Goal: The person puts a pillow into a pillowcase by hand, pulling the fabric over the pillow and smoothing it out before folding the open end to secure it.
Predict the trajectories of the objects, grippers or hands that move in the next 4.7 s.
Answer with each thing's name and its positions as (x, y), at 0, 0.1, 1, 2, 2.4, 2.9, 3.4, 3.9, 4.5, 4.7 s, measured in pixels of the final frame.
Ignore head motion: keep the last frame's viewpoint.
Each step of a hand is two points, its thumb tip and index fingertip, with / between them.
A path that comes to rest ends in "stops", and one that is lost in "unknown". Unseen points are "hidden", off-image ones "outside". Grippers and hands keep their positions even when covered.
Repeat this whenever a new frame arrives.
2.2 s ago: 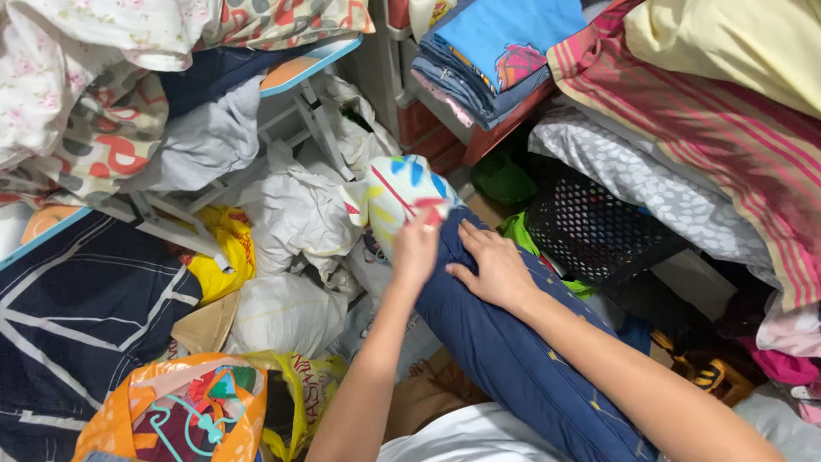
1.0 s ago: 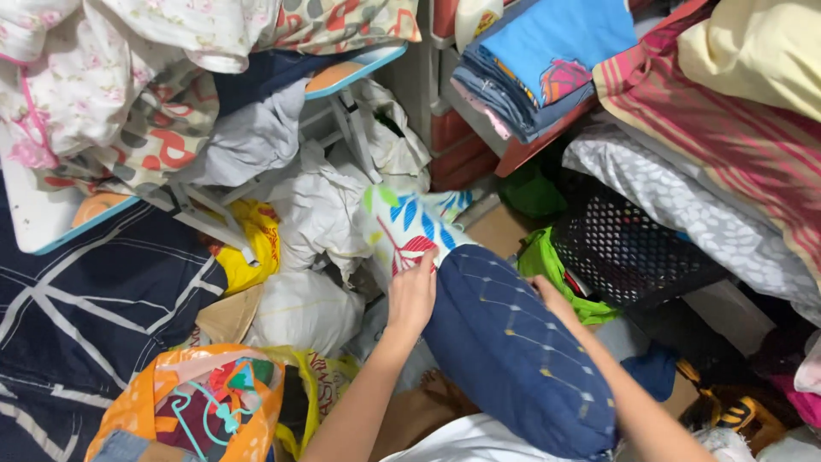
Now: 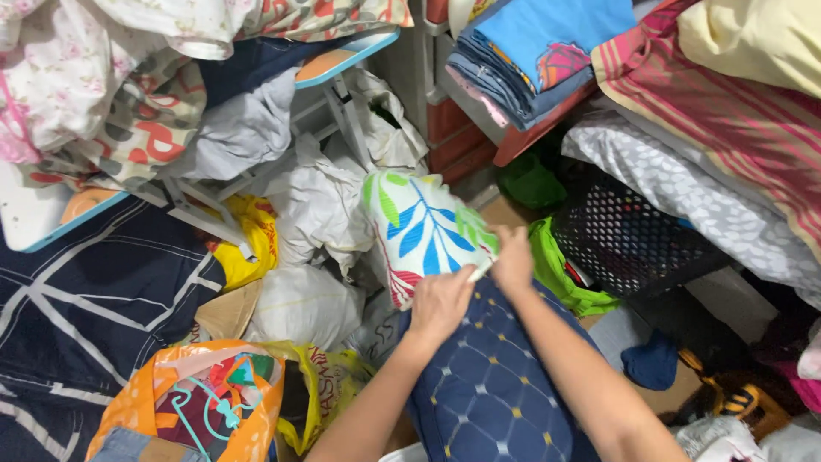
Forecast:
navy blue pillow: (488, 372) (490, 369) (499, 363) (507, 365) (507, 376) (554, 394) (613, 398) (663, 438) (654, 426) (626, 414)
white pillowcase with colorful leaf print: (423, 231) (431, 230) (444, 208) (482, 187) (494, 197) (527, 224) (599, 223) (664, 261) (675, 255) (635, 257)
left hand: (472, 281)/(473, 270) (468, 295)/(471, 281) (485, 231)/(497, 201) (543, 223)/(552, 214) (536, 261)/(551, 231) (551, 273)/(543, 273) (621, 247)/(606, 223) (684, 252)/(674, 218) (605, 275)/(616, 254) (511, 295)/(516, 284)
right hand: (490, 249)/(492, 231) (517, 252)/(513, 233) (506, 233)/(508, 225) (502, 266)/(508, 260) (509, 267)/(514, 262) (567, 292)/(570, 248) (626, 286)/(613, 284) (652, 361)/(658, 357) (671, 336)/(677, 336) (692, 349)/(694, 341)

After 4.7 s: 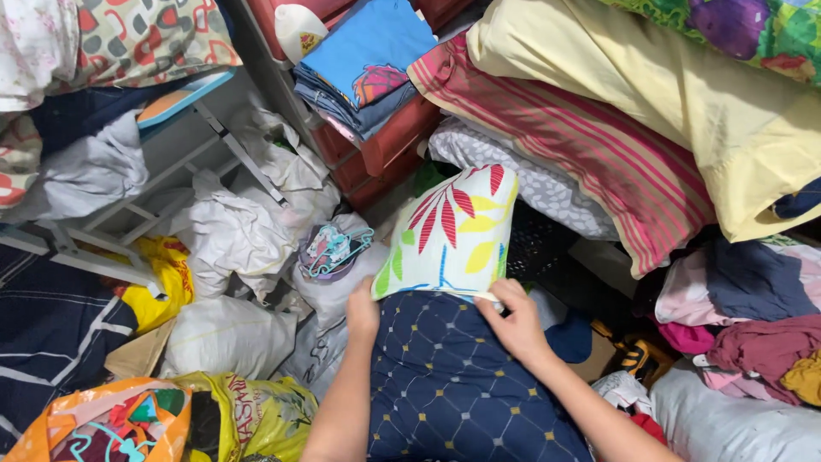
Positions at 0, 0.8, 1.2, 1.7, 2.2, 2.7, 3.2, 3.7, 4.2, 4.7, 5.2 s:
navy blue pillow: (455, 372) (444, 367) (437, 356) (454, 345) (471, 359) (466, 354) (434, 372) (461, 353) (440, 310) (473, 295) (457, 288)
white pillowcase with colorful leaf print: (452, 234) (398, 229) (380, 218) (399, 212) (359, 203) (372, 194) (349, 210) (400, 193) (410, 149) (383, 113) (360, 113)
left hand: (372, 285)/(378, 275) (422, 257)/(415, 254) (417, 250)/(414, 242) (379, 278)/(380, 260) (427, 214)/(422, 208) (451, 266)/(446, 270) (460, 274)/(441, 277) (431, 269)/(430, 256) (347, 230)/(346, 209) (368, 216)/(361, 213) (389, 200)/(375, 206)
right hand: (475, 301)/(481, 295) (413, 338)/(437, 293) (391, 294)/(411, 269) (446, 287)/(456, 260) (432, 283)/(442, 237) (434, 274)/(433, 280) (412, 320)/(434, 284) (450, 283)/(453, 272) (470, 233)/(457, 206) (571, 213)/(534, 209) (531, 190)/(536, 153)

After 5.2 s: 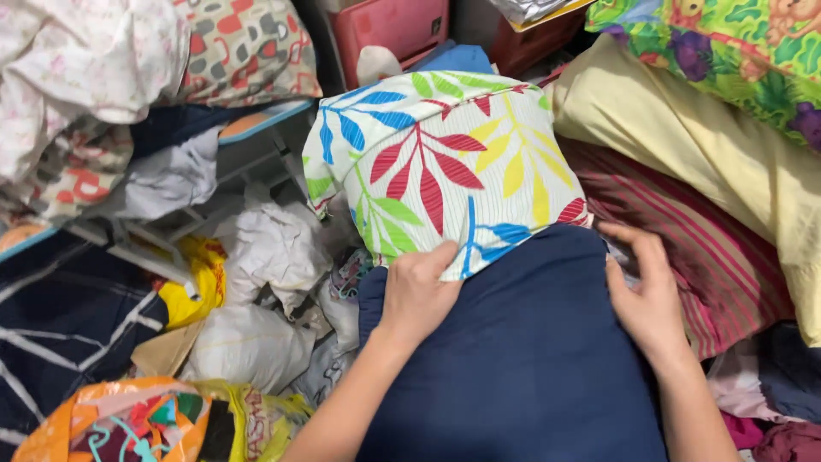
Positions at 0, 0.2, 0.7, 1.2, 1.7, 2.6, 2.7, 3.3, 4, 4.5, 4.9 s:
navy blue pillow: (520, 353) (494, 340) (473, 320) (441, 316) (472, 317) (477, 303) (471, 305) (385, 309) (343, 321) (346, 306) (373, 295)
white pillowcase with colorful leaf print: (449, 173) (458, 152) (439, 145) (444, 137) (465, 153) (443, 128) (428, 119) (230, 189) (210, 228) (208, 209) (280, 162)
left hand: (465, 258)/(450, 262) (478, 246)/(461, 250) (425, 239)/(404, 244) (337, 209)/(335, 197) (367, 235)/(374, 217) (323, 245)/(322, 228) (303, 253)/(302, 235) (235, 277)/(248, 265) (300, 262)/(298, 266) (318, 251)/(317, 264) (371, 261)/(367, 268)
right hand: (600, 264)/(609, 229) (498, 276)/(508, 212) (548, 192)/(563, 165) (539, 240)/(537, 200) (559, 250)/(557, 236) (574, 233)/(576, 209) (563, 219)/(566, 192) (419, 193)/(405, 183) (296, 249)/(310, 242) (242, 209)/(250, 149) outside

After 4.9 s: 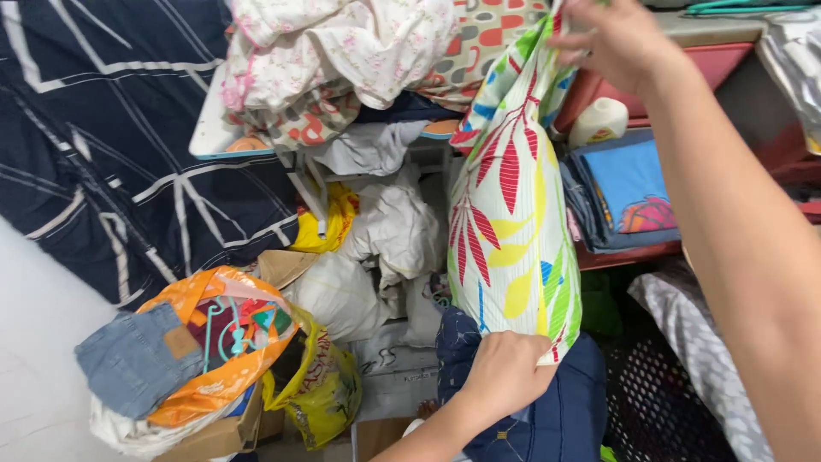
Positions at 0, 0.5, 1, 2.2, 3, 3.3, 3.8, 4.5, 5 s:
navy blue pillow: (539, 391) (550, 401) (550, 413) (553, 414) (528, 384) (523, 375) (489, 381) (524, 375) (499, 371)
white pillowcase with colorful leaf print: (513, 212) (521, 218) (512, 217) (509, 235) (465, 255) (432, 229) (453, 232) (457, 239) (436, 247)
left hand: (554, 358)/(542, 358) (568, 325)/(555, 330) (569, 293)/(556, 298) (479, 308)/(477, 294) (426, 322)/(427, 318) (444, 301)/(440, 280) (502, 305)/(512, 280) (518, 313)/(530, 286) (490, 298)/(492, 273)
right hand: (578, 7)/(573, 4) (583, 314)/(591, 317) (559, 338)/(565, 328) (523, 288)/(521, 273) (562, 294)/(559, 281) (529, 314)/(538, 295) (502, 304)/(513, 305) (530, 296)/(532, 265) (504, 300)/(499, 276)

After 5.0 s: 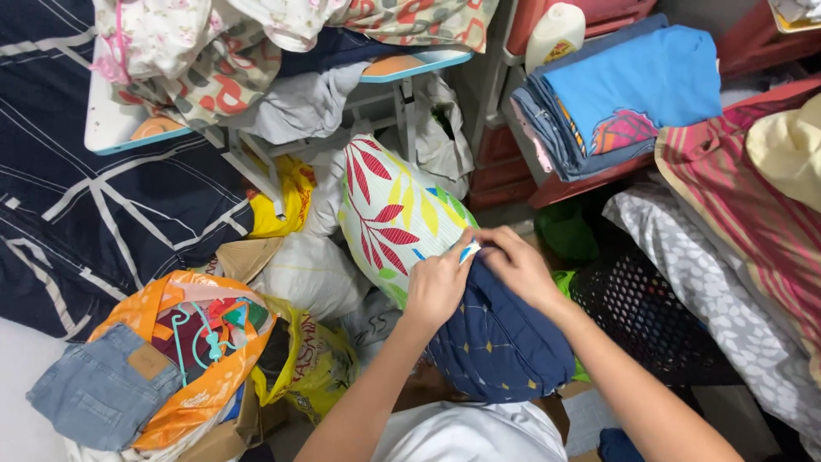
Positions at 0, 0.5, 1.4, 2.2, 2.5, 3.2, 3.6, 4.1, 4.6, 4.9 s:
navy blue pillow: (494, 327) (519, 319) (501, 356) (484, 342) (479, 324) (503, 327) (499, 339) (500, 324) (496, 318) (515, 339)
white pillowcase with colorful leaf print: (404, 212) (405, 212) (454, 219) (495, 181) (471, 181) (471, 180) (461, 200) (423, 213) (442, 212) (466, 239)
left hand: (471, 255)/(469, 228) (458, 266)/(462, 245) (467, 252)/(473, 232) (464, 221)/(473, 198) (442, 202)/(445, 187) (489, 228)/(493, 216) (502, 261)/(513, 246) (491, 251)/(503, 231) (409, 257)/(419, 234) (386, 302)/(398, 298)
right hand: (487, 254)/(477, 230) (507, 240)/(502, 218) (506, 248)/(515, 230) (482, 208)/(475, 202) (528, 265)/(533, 279) (490, 275)/(497, 248) (488, 270)/(491, 259) (501, 255)/(498, 229) (547, 264)/(545, 256) (545, 239)/(535, 240)

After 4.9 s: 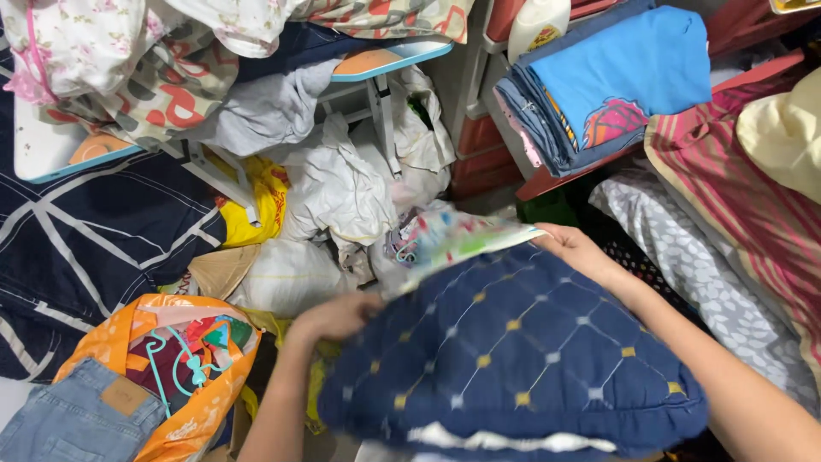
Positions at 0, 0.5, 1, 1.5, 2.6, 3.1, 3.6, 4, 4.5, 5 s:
navy blue pillow: (513, 346) (512, 366) (482, 369) (443, 361) (582, 357) (555, 436) (555, 451) (560, 456) (558, 441) (514, 416)
white pillowcase with colorful leaf print: (455, 244) (565, 249) (487, 276) (448, 236) (442, 252) (440, 348) (441, 357) (452, 369) (438, 368) (502, 321)
left hand: (376, 316)/(389, 310) (509, 281)/(508, 265) (464, 288)/(462, 277) (418, 259)/(416, 250) (511, 312)/(502, 317) (472, 364)/(461, 355) (523, 390)/(519, 373) (522, 417)/(514, 408) (515, 434)/(508, 422) (445, 420)/(449, 389)
right hand: (538, 240)/(527, 241) (511, 270)/(510, 279) (541, 324)/(529, 345) (454, 313)/(446, 296) (575, 337)/(543, 311) (539, 405)/(512, 384) (494, 409)/(484, 375) (497, 402)/(487, 386) (525, 339)/(513, 319) (539, 309)/(524, 300)

